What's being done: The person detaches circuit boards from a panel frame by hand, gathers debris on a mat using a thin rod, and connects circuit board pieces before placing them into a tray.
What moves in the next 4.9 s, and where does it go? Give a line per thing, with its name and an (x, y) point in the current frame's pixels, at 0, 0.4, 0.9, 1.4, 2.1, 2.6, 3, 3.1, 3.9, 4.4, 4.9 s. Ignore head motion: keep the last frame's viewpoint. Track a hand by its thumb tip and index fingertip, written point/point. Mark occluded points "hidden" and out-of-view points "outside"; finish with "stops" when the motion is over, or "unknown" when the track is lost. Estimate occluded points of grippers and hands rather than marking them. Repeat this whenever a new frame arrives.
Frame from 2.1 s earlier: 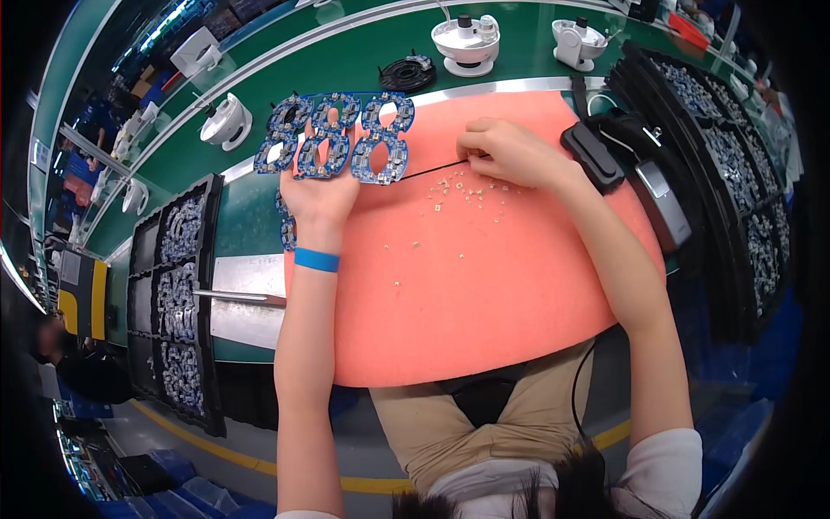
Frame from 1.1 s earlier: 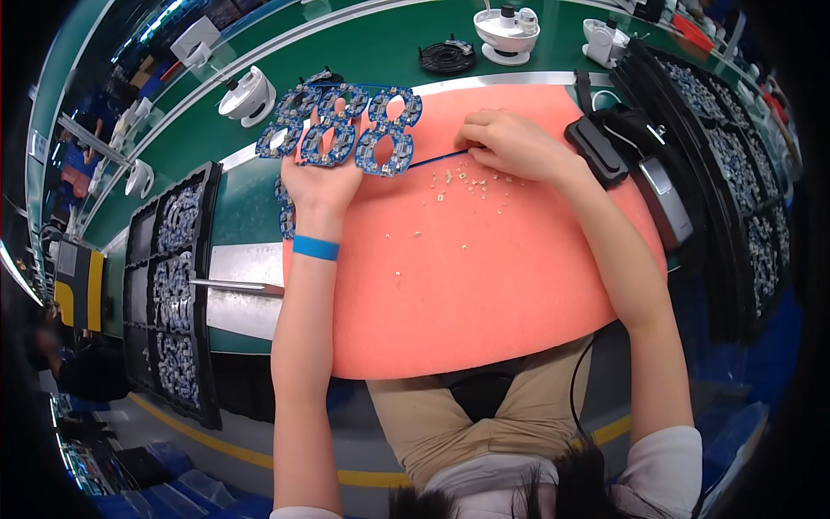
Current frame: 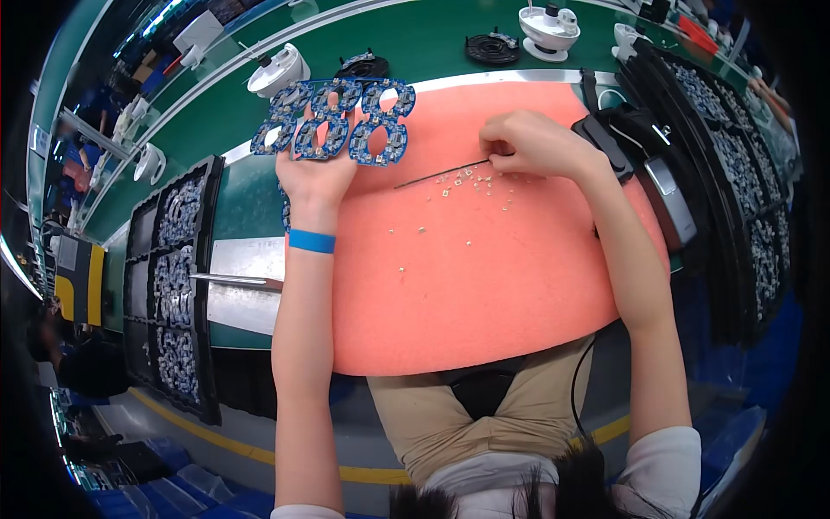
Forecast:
thin dark blue rod: (442, 174) (446, 186) (449, 184) (486, 156) (483, 155) (479, 170) (471, 189) (468, 194) (454, 192) (431, 199) (421, 214)
small pale debris bits: (472, 182) (469, 188) (472, 188) (472, 186) (472, 186) (472, 186) (473, 194) (473, 199) (466, 217) (459, 229) (466, 232)
right hand: (504, 157)/(502, 153) (503, 169)/(502, 160) (511, 170)/(509, 165) (545, 163)/(541, 159) (540, 172)/(538, 161) (538, 182)/(535, 176) (532, 195)/(529, 189) (529, 201)/(529, 192) (517, 198)/(515, 189) (495, 213)/(492, 203) (482, 216)/(479, 207)

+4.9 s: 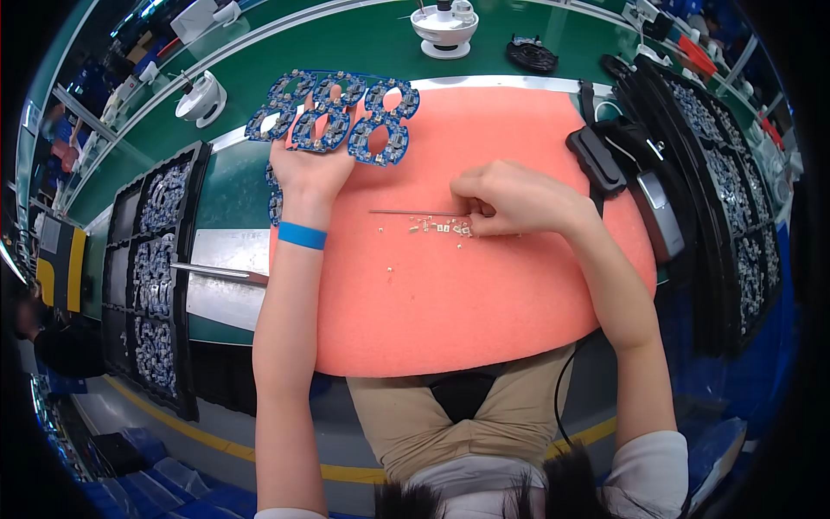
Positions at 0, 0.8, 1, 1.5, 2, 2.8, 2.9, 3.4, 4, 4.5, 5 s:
thin dark blue rod: (419, 213) (459, 156) (452, 158) (446, 177) (440, 193) (416, 231) (420, 233) (392, 238) (421, 258) (449, 269) (435, 264)
small pale debris bits: (451, 228) (451, 228) (451, 228) (451, 228) (451, 228) (473, 231) (473, 232) (460, 234) (465, 231) (473, 234) (479, 235)
right hand: (481, 218)/(478, 209) (511, 178)/(508, 170) (508, 178)/(502, 170) (507, 195)/(498, 189) (496, 186)/(489, 175) (470, 206)/(466, 200) (473, 207)/(469, 201) (443, 211)/(436, 206) (457, 213)/(454, 214) (477, 216)/(470, 217) (467, 214)/(457, 212)

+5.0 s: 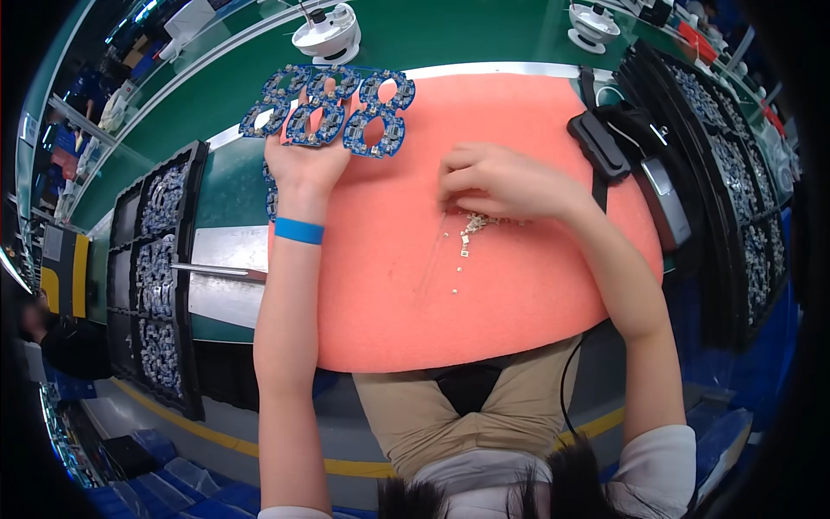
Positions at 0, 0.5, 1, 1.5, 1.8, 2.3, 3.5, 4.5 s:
blue circuit board panel: (332, 108) (333, 108) (331, 107) (344, 110) (343, 110) (343, 111) (355, 114) (379, 116)
thin dark blue rod: (432, 257) (465, 263) (446, 250) (454, 240) (453, 230) (439, 208) (458, 217) (449, 214)
left hand: (282, 112)/(308, 82) (284, 111)/(310, 84) (282, 111)/(307, 82) (295, 115)/(323, 84) (293, 115)/(321, 84) (291, 120)/(323, 85) (307, 115)/(337, 90) (328, 108)/(361, 88)
right hand: (463, 204)/(453, 203) (486, 204)/(476, 207) (476, 196)/(469, 198) (492, 191)/(486, 194) (498, 189)/(494, 187) (492, 178)/(486, 176) (516, 189)/(508, 189) (501, 192)/(498, 194)

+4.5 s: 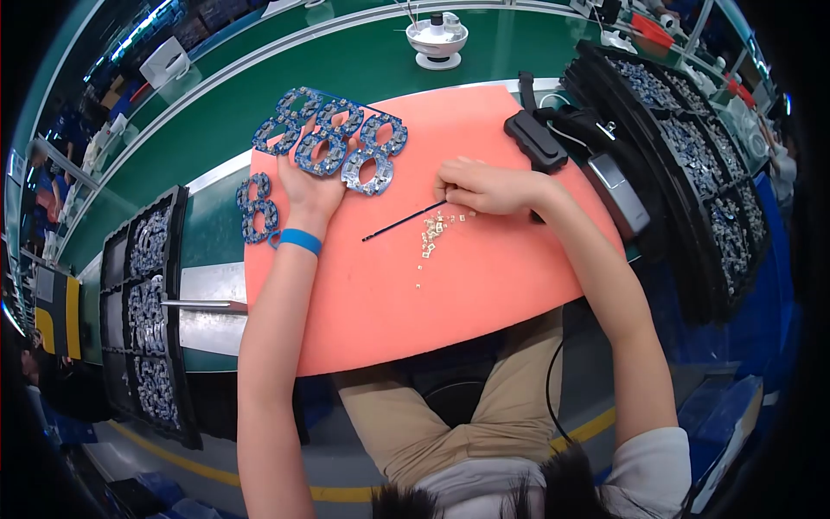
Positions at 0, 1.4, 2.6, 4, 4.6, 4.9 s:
thin dark blue rod: (405, 221) (435, 215) (421, 271) (413, 328) (413, 343) (415, 346)
small pale debris bits: (433, 230) (429, 230) (415, 283) (406, 337) (400, 349) (391, 354)
right hand: (451, 194)/(450, 197) (492, 224)/(489, 219) (481, 278)/(476, 272) (477, 321)/(469, 317) (480, 334)/(469, 331) (481, 334)/(469, 333)

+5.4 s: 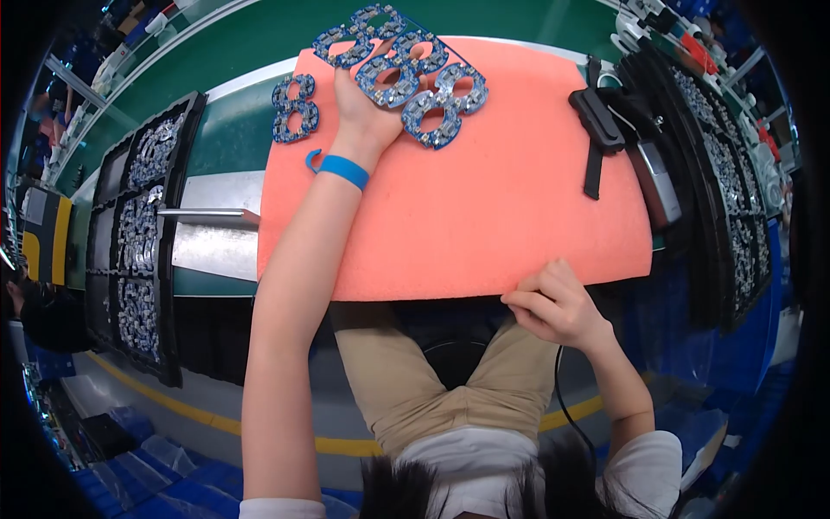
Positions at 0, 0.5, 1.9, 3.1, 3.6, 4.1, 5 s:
blue circuit board panel: (403, 73) (419, 73) (175, 180) (246, 166) (230, 179) stops
figure-eight circuit board piece: hidden hidden hidden (170, 148) (105, 179) (114, 299) (386, 365)
left hand: (351, 50)/(391, 38) (366, 39)/(421, 27) (103, 183)/(125, 198) (165, 142)/(159, 176) (104, 167)/(112, 193) (114, 295)/(113, 292) (391, 388)/(365, 378)
right hand: (521, 302)/(514, 300) (514, 92)/(504, 58) (202, 222)/(219, 224) (198, 120)/(217, 108) (190, 146)/(204, 129) (259, 248)/(247, 242) (474, 352)/(467, 337)

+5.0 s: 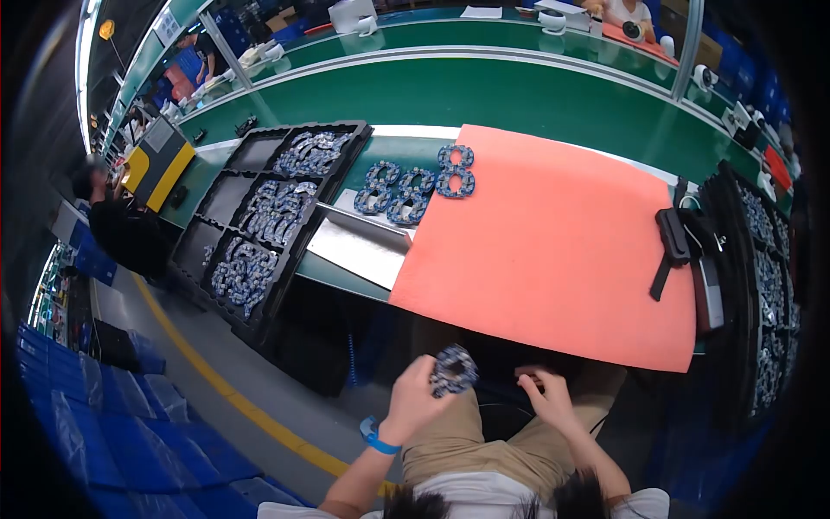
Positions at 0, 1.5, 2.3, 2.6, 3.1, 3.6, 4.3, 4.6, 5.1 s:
figure-eight circuit board piece: (453, 371) (501, 384) (518, 206) (521, 207) (510, 214) (510, 214) (510, 214) (510, 214) hidden
black compartment tray of circuit boards: (257, 210) (257, 210) (257, 210) (254, 215) (248, 216) (256, 210) (215, 231) (218, 209) (220, 201)
left hand: (454, 385)/(439, 368) (514, 400)/(492, 378) (225, 329)/(227, 326) (232, 316)/(243, 309) (218, 315)/(225, 308) (193, 309)/(200, 296) (154, 332)/(161, 321) (153, 318)/(163, 312) (138, 298)/(147, 279)
right hand: (523, 379)/(520, 369) (520, 393)/(516, 363) (532, 193)/(535, 182) (540, 192)/(542, 180) (283, 291)/(284, 301) (262, 269)/(282, 256) (250, 273)/(250, 251) (250, 263)/(258, 243) (221, 251)/(234, 235)

